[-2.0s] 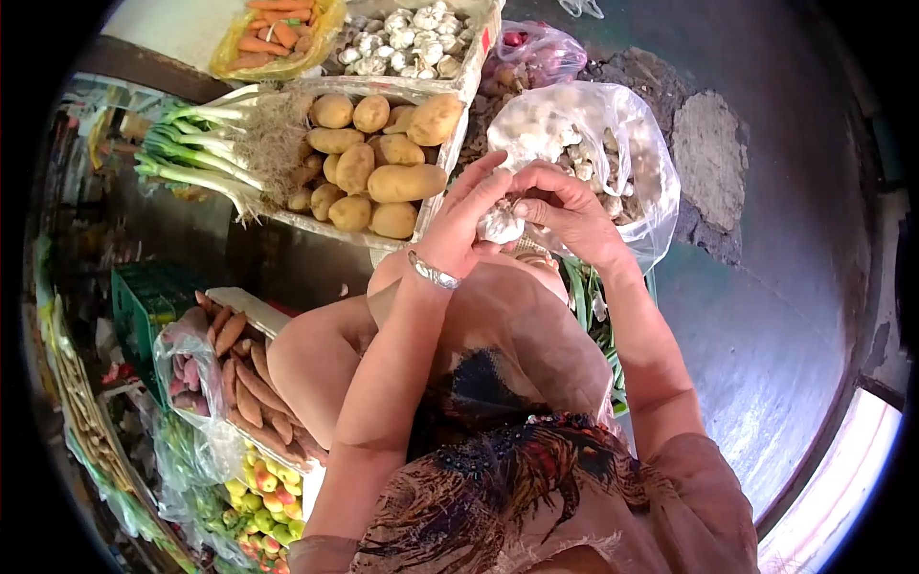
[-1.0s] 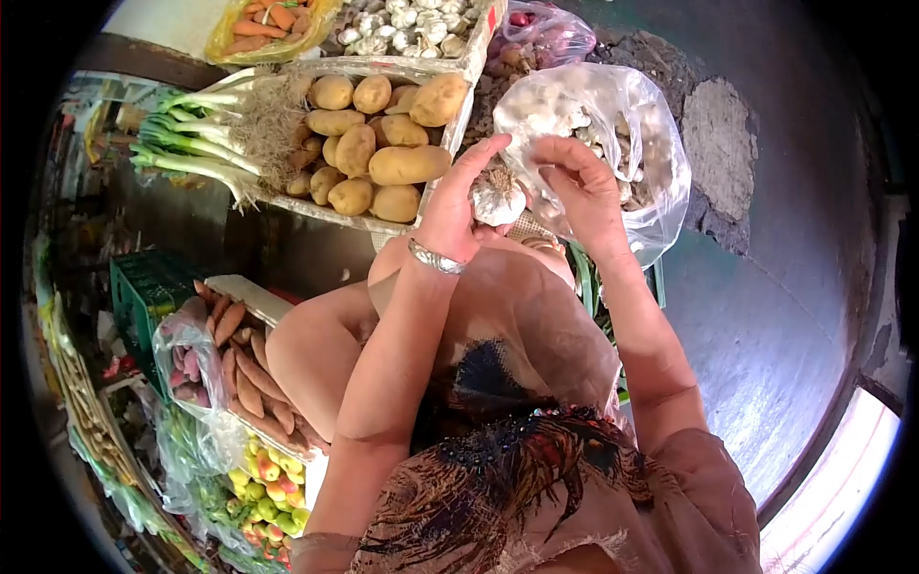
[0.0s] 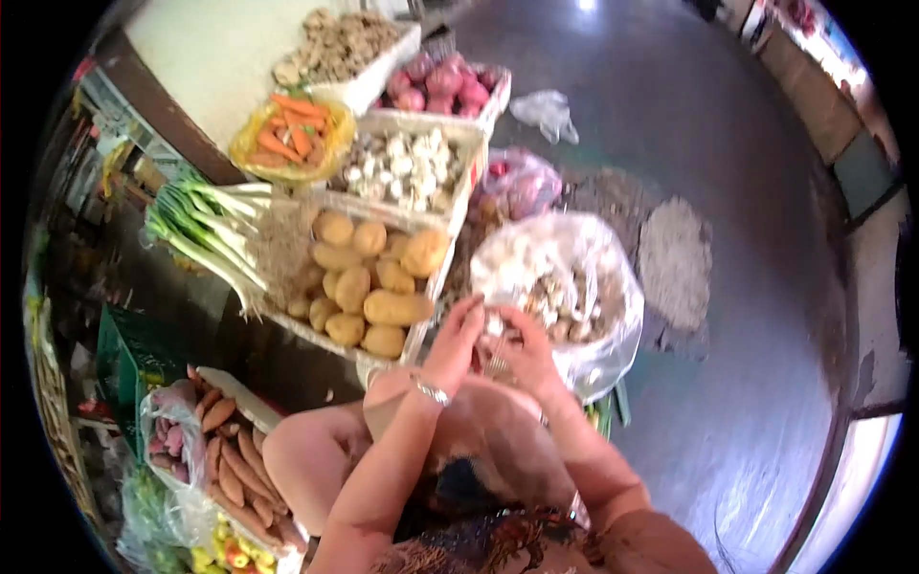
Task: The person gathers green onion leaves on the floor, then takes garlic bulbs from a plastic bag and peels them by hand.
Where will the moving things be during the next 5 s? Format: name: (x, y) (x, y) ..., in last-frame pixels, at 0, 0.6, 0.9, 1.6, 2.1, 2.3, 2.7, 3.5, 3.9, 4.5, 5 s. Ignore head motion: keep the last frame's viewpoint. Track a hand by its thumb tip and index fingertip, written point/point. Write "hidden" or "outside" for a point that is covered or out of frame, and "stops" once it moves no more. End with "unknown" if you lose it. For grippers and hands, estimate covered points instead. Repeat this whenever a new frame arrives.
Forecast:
white garlic bulb: (495, 327) (495, 331) (499, 326) (510, 320) (446, 193) (435, 200) stops
white garlic bulb: hidden hidden hidden hidden hidden hidden hidden hidden (535, 312) (521, 326) (501, 327)
left hand: (478, 308)/(483, 299) (485, 317)/(493, 306) (500, 324)/(499, 309) (471, 314)/(470, 309) (468, 305)/(467, 290) (468, 305)/(468, 290) (477, 304)/(478, 291) (493, 301)/(495, 289) (509, 320)/(496, 293) (532, 353)/(521, 304) (514, 340)/(498, 314)
right hand: (487, 338)/(489, 311) (498, 325)/(501, 321) (511, 317)/(510, 324) (519, 309)/(517, 306) (457, 193)/(455, 191) (466, 239)/(464, 237) (559, 313)/(560, 309) (568, 306)/(579, 280) (548, 294)/(525, 296) (522, 331)/(522, 305) (527, 328)/(521, 320)

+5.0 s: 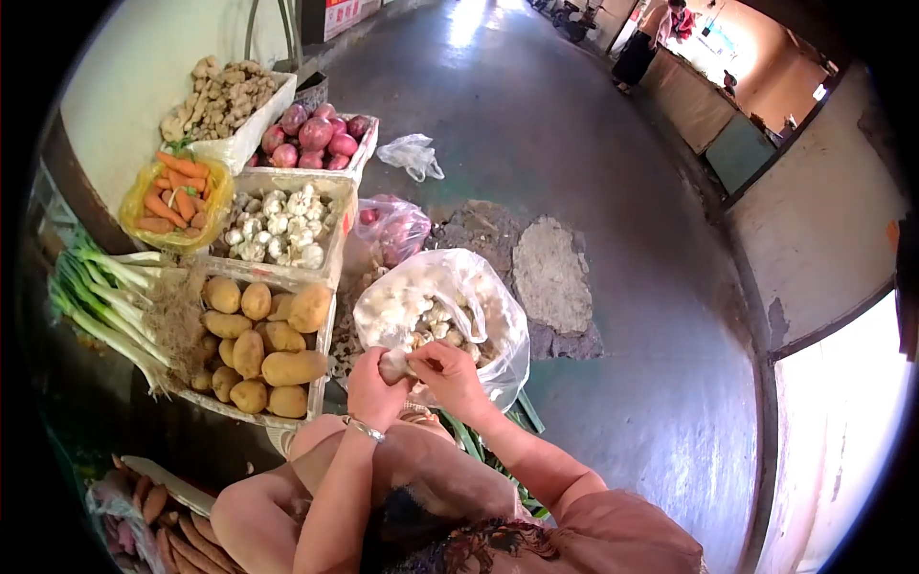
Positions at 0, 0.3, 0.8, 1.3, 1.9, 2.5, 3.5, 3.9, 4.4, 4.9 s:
white garlic bulb: (393, 366) (390, 365) (394, 369) (396, 375) (400, 361) (376, 346) (383, 345) (388, 343) (405, 357) (414, 352)
left hand: (408, 376)/(388, 355) (406, 381)/(390, 350) (400, 385)/(393, 353) (397, 387)/(395, 358) (410, 378)/(396, 344) (372, 355)/(357, 326) (390, 353)/(377, 321) (379, 345)/(382, 319) (416, 368)/(398, 331) (399, 361)/(400, 337)
right hand: (417, 363)/(411, 356) (410, 365)/(412, 359) (416, 370)/(416, 372) (416, 387)/(419, 382) (427, 361)/(423, 361) (406, 370)/(412, 373) (406, 333)/(394, 323) (415, 333)/(407, 327) (415, 336)/(399, 332) (428, 340)/(413, 333)

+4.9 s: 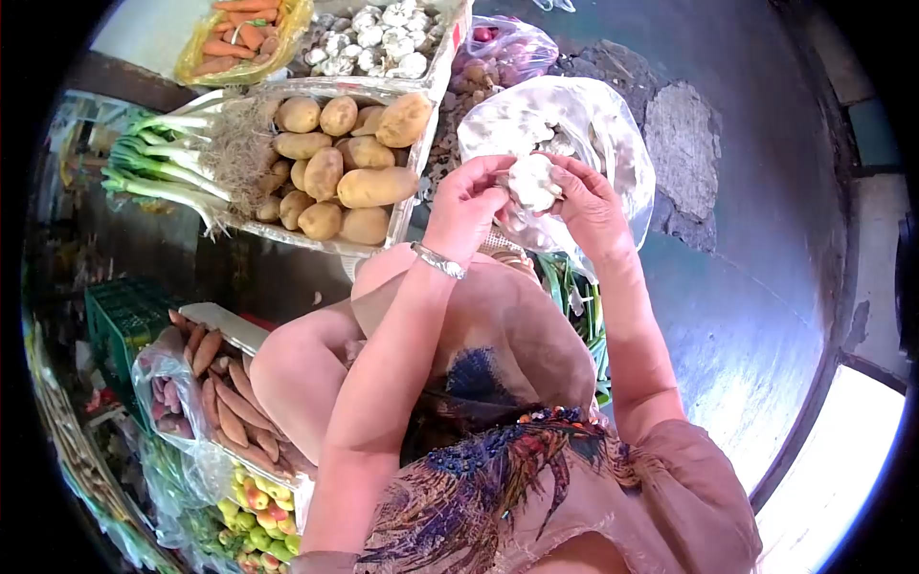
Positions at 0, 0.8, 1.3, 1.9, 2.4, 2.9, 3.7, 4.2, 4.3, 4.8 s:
white garlic bulb: (533, 182) (514, 196) (521, 194) (527, 181) (523, 174) (456, 43) hidden hidden hidden hidden
white garlic bulb: hidden hidden hidden hidden hidden hidden hidden (557, 145) (553, 144) (534, 180)
left hand: (512, 190)/(517, 159) (497, 168)/(506, 165) (479, 159)/(495, 171) (496, 173)/(499, 175) (494, 191)/(498, 187) (522, 238)/(516, 225) (531, 225)/(525, 201) (530, 221)/(521, 206) (531, 221)/(526, 202) (522, 209)/(507, 160)
right hand: (555, 170)/(535, 158) (534, 181)/(518, 165) (553, 180)/(525, 163) (561, 176)/(527, 152) (510, 196)/(528, 142) (445, 57)/(467, 33) (594, 142)/(590, 143) (552, 154)/(563, 141) (547, 156)/(563, 133) (550, 173)/(532, 161)

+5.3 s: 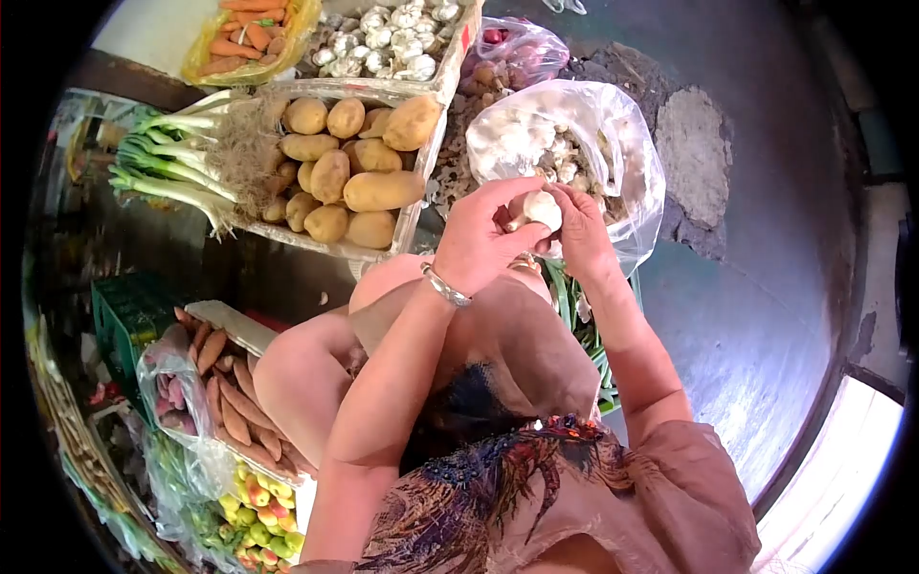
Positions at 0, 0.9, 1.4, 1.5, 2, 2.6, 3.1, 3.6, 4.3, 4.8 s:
white garlic bulb: (541, 211) (480, 187) (487, 185) (494, 181) (523, 209) (518, 211) (521, 226) (525, 235) hidden hidden
left hand: (547, 231)/(541, 181) (455, 153)/(494, 187) (489, 168)/(486, 172) (509, 191)/(489, 167) (512, 206)/(516, 182) (506, 193)/(507, 194) (511, 200)/(507, 203) (526, 204)/(521, 207) (515, 216)/(512, 202) (467, 167)/(469, 154)
right hand: (551, 185)/(531, 192) (495, 214)/(494, 187) (512, 204)/(505, 185) (525, 193)/(514, 171) (550, 192)/(529, 185) (525, 197)/(515, 188) (540, 188)/(516, 194) (539, 197)/(513, 189) (490, 85)/(475, 83) (562, 164)/(567, 153)

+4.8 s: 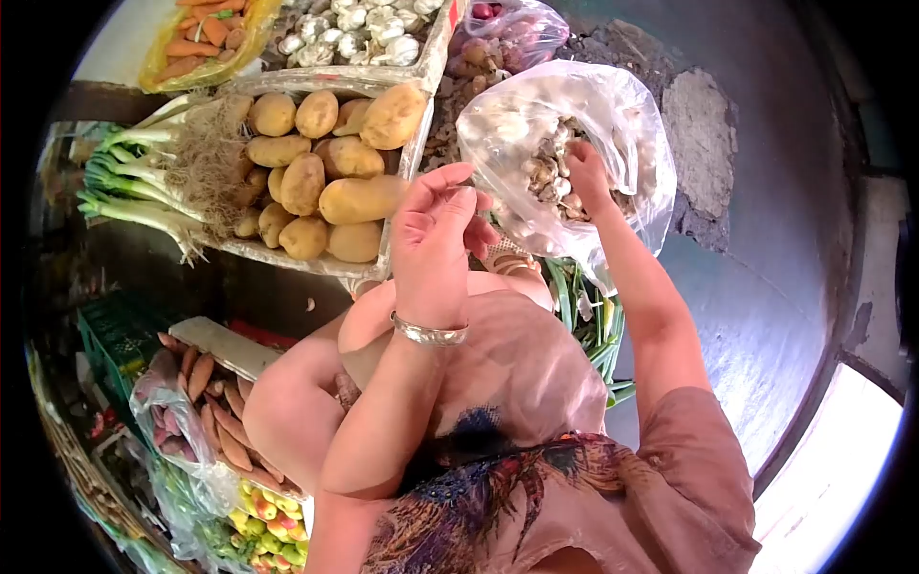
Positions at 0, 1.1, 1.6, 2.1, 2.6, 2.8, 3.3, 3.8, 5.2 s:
white garlic bulb: hidden (531, 210) (532, 221) (543, 227) (550, 237) (543, 235) (543, 223) (557, 228) (444, 105)
left hand: (466, 190)/(468, 171) (545, 242)/(524, 184) (527, 249)/(535, 190) (541, 251)/(544, 193) (549, 235)/(553, 207) (545, 231)/(549, 195) (554, 252)/(552, 197) (553, 257)/(544, 218) (524, 230)/(525, 220)
right hand: (565, 156)/(569, 142) (563, 194)/(533, 213) (579, 191)/(568, 201) (557, 219)/(541, 198) (576, 204)/(563, 205) (573, 219)/(564, 215) (569, 209)/(560, 185) (593, 216)/(556, 195) (439, 97)/(441, 84)

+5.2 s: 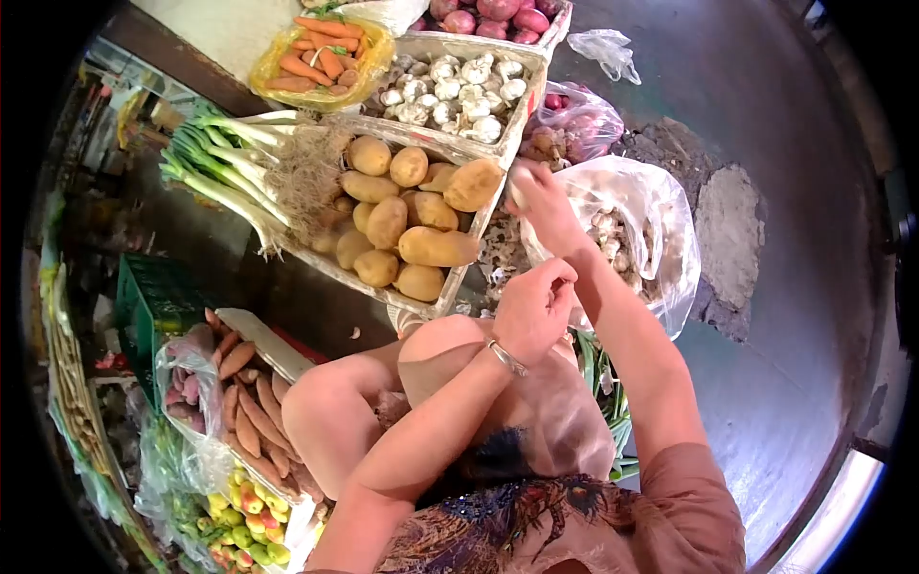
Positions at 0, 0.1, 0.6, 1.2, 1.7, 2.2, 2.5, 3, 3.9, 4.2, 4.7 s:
white garlic bulb: (518, 184) (480, 134) hidden hidden hidden hidden hidden hidden hidden hidden hidden
large white garlic bulb: hidden hidden hidden hidden (581, 269) (575, 285) (574, 285) (575, 286) (549, 285) (535, 277) (536, 298)
left hand: (567, 286)/(569, 280) (559, 273)/(563, 266) (583, 281)/(592, 274) (581, 286)/(589, 279) (567, 288)/(557, 250) (573, 307)/(573, 251) (559, 283)/(566, 253) (563, 277)/(575, 252) (542, 265)/(554, 250) (518, 256)/(536, 244) (529, 272)/(536, 261)
right hand: (517, 177)/(517, 166) (494, 131)/(498, 120) (605, 235)/(607, 225) (603, 204)/(602, 215) (586, 298)/(598, 248) (599, 289)/(594, 257) (600, 290)/(593, 254) (609, 272)/(603, 256) (580, 291)/(583, 276) (571, 298)/(573, 288) (563, 298)/(562, 292)

